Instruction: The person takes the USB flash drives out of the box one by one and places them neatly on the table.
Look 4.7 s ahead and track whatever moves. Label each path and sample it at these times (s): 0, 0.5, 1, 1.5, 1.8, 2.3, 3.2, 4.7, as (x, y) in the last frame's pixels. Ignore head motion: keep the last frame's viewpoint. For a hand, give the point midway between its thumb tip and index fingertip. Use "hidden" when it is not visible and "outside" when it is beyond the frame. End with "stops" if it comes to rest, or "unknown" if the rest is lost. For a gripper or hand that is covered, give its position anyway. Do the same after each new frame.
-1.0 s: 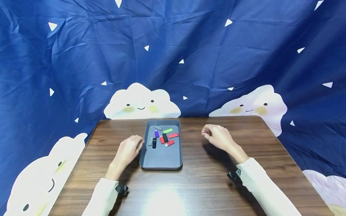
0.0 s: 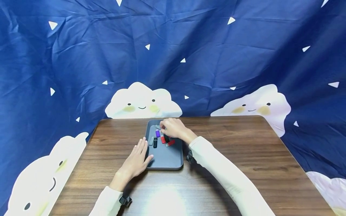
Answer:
gray USB flash drive: (151, 141) (151, 141) (150, 140) (150, 140) (150, 139) (151, 139) (158, 134) (191, 123)
right hand: (165, 129) (155, 132) (154, 139) (155, 139) (155, 140) (155, 138) (160, 134) (193, 122)

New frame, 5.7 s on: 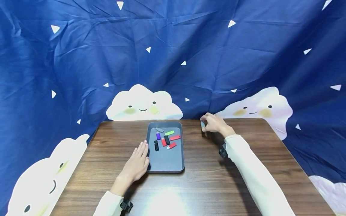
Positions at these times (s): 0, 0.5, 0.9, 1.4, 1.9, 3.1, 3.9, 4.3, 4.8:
right hand: (206, 124) (203, 126) (203, 127) (202, 128) (202, 128) (178, 125) (167, 126) (164, 128) (162, 132)

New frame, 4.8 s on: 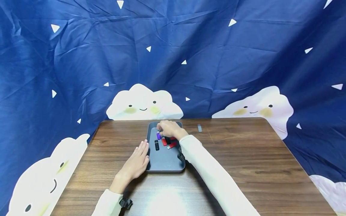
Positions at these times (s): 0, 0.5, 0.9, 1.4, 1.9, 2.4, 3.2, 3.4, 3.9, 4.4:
purple USB flash drive: (159, 136) (159, 136) (159, 137) (159, 137) (160, 135) (164, 133) (173, 130) (176, 129) (182, 128) (189, 127)
right hand: (163, 131) (161, 135) (161, 136) (162, 136) (163, 135) (166, 133) (175, 130) (178, 129) (184, 128) (192, 127)

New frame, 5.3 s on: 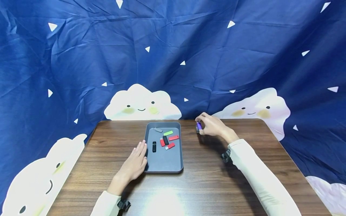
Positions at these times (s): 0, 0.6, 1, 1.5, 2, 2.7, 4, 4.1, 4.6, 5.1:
right hand: (202, 126) (206, 125) (208, 125) (208, 126) (208, 128) (208, 128) (188, 125) (185, 125) (172, 127) (167, 131)

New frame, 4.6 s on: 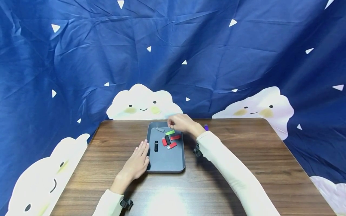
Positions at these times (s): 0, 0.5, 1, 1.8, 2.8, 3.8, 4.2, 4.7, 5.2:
red USB flash drive: (164, 142) (164, 142) (164, 142) (164, 142) (164, 142) (166, 140) (171, 138) (176, 136) (183, 134)
right hand: (174, 127) (169, 130) (166, 137) (166, 142) (168, 142) (169, 139) (173, 137) (178, 136) (186, 134)

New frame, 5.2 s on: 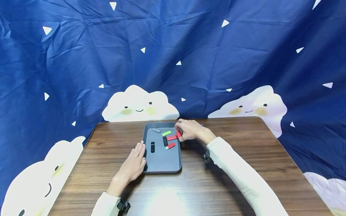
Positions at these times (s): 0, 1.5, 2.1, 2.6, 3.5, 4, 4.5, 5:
red USB flash drive: (179, 134) (201, 128) (207, 127) stops
right hand: (182, 134) (204, 128) (210, 127) stops

